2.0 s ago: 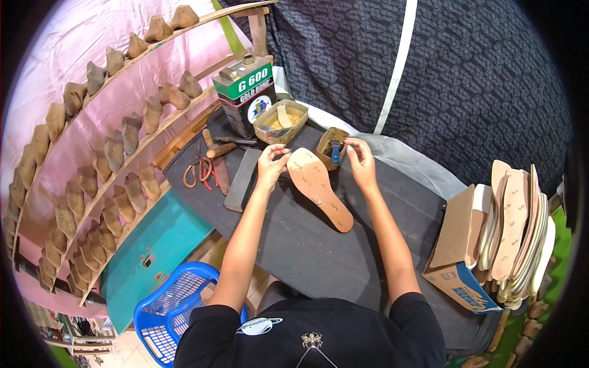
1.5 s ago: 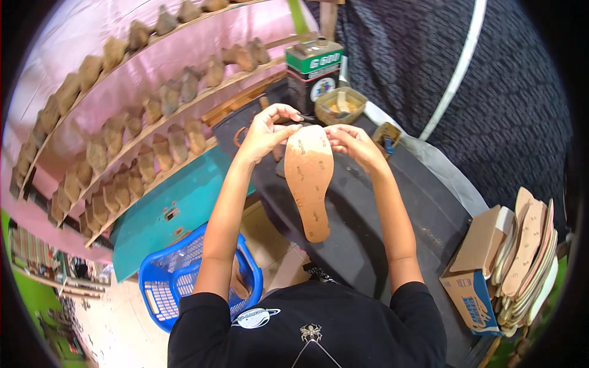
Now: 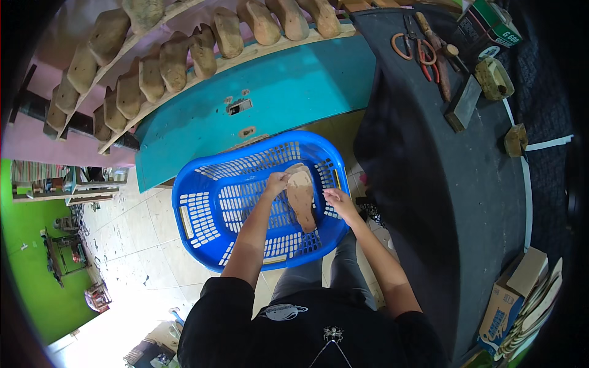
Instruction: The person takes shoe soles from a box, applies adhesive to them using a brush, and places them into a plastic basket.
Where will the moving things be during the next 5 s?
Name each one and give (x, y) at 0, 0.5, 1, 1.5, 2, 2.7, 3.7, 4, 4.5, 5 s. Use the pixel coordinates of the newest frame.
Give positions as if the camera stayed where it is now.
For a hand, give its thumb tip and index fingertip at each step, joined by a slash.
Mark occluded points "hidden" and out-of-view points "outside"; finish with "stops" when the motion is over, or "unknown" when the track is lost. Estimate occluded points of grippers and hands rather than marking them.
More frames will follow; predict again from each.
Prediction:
tan shoe sole: (301, 196) (295, 195) (300, 195) (312, 209) (312, 209) hidden hidden hidden hidden hidden
left hand: (289, 174)/(291, 175) (286, 172)/(287, 175) (286, 172)/(285, 172) (316, 184)/(317, 176) (485, 243)/(492, 234) unknown
right hand: (325, 195)/(322, 190) (322, 197)/(320, 191) (317, 199)/(315, 194) (341, 202)/(338, 194) (482, 272)/(490, 262) unknown

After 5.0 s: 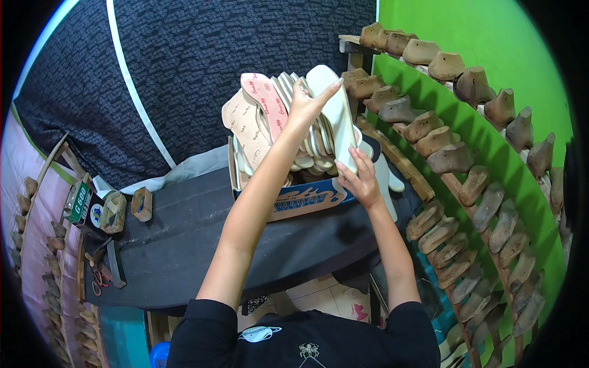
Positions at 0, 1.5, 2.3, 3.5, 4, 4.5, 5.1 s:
tan shoe sole with white underside: (337, 115) (148, 251) (161, 255) (158, 255) (159, 256) (157, 257) (154, 258)
blue-handled glue brush: (140, 204) (140, 204) (142, 206) (143, 201) (154, 194) (140, 247) (141, 259)
left hand: (337, 84)/(304, 80) (143, 269)/(129, 243) (137, 259)/(141, 253) stops
right hand: (344, 171)/(340, 162) (188, 257)/(173, 228) (150, 218)/(143, 202) (144, 203)/(144, 198) (161, 189)/(162, 189) (150, 244)/(148, 242) (152, 261)/(148, 258)

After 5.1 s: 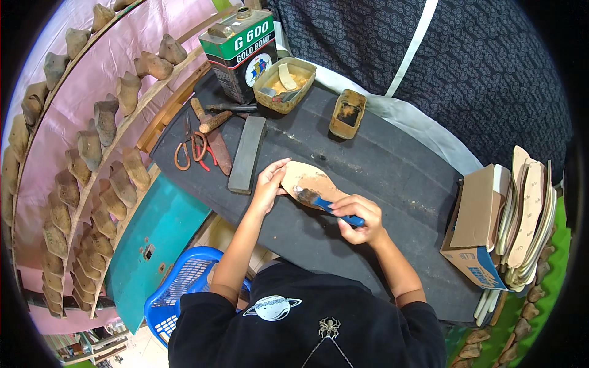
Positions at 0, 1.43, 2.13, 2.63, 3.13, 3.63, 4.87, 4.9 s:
blue-handled glue brush: (329, 206) (337, 215) (337, 202) (358, 207) (353, 203) (335, 190) (336, 186) (336, 184)
right hand: (341, 218)/(340, 212) (352, 228)/(351, 222) (355, 209)/(354, 205) (370, 210)/(368, 208) (368, 209)/(367, 205) (350, 196)/(351, 193) (370, 186)/(356, 189) (365, 186)/(353, 189)

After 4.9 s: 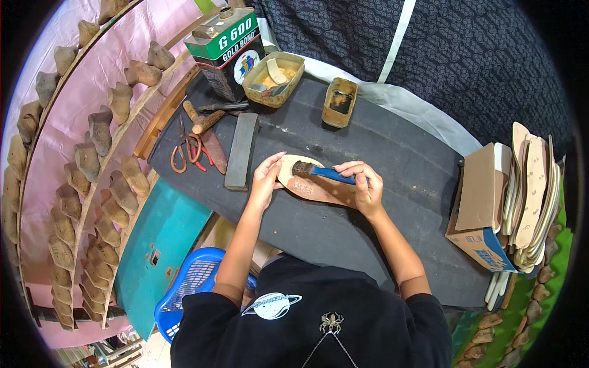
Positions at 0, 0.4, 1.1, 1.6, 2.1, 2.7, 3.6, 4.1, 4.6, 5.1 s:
blue-handled glue brush: (329, 173) (356, 187) (339, 162) (317, 143) (343, 143) (345, 142) (353, 92) (349, 92) (366, 103) (364, 180)
right hand: (361, 172)/(349, 177) (391, 174)/(374, 183) (336, 148)/(351, 152) (311, 125)/(329, 127) (345, 119)/(354, 126) (348, 117)/(357, 126) (352, 82)/(359, 86) (343, 82)/(351, 86) (390, 88)/(382, 98) (378, 162)/(380, 173)

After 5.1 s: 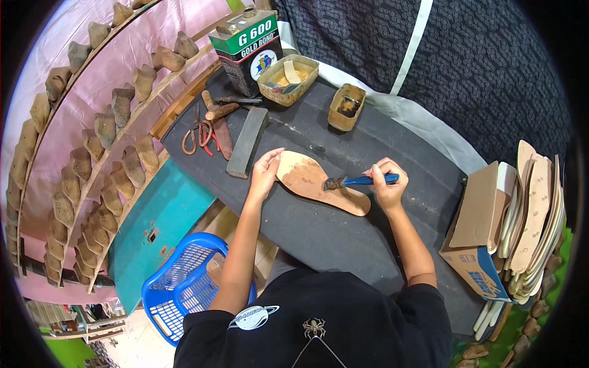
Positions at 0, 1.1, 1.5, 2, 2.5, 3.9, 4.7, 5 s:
blue-handled glue brush: (359, 181) (380, 182) (386, 184) (388, 182) (377, 190) (360, 188) (353, 194) (386, 210)
right hand: (374, 165)/(375, 176) (385, 162)/(392, 173) (392, 164)/(399, 174) (395, 162)/(400, 174) (380, 175)/(390, 184) (373, 174)/(377, 184) (360, 191)/(370, 195) (389, 200)/(398, 207)

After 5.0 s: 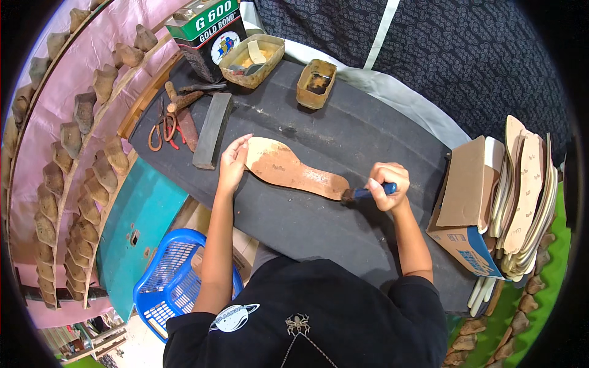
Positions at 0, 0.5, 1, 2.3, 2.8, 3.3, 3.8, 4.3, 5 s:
tan shoe sole with white underside: (294, 171) (294, 170) (294, 170) (294, 170) (295, 170) (294, 169) (294, 169) (292, 165) (246, 172)
blue-handled glue brush: (366, 192) (321, 188) (366, 199) (377, 185) (378, 183) (350, 80) (324, 82) (327, 84) (321, 87)
left hand: (246, 143)/(252, 137) (247, 144)/(253, 136) (247, 144)/(252, 136) (247, 144)/(253, 137) (247, 144)/(253, 137) (248, 143)/(253, 136) (248, 143)/(253, 135) (247, 139)/(251, 132) (193, 146)/(197, 136)
right hand: (368, 181)/(379, 188) (334, 187)/(342, 190) (379, 191)/(384, 199) (394, 171)/(392, 178) (392, 169)/(393, 177) (365, 84)/(361, 82) (323, 81)/(329, 77) (326, 91)/(331, 80) (256, 104)/(253, 100)

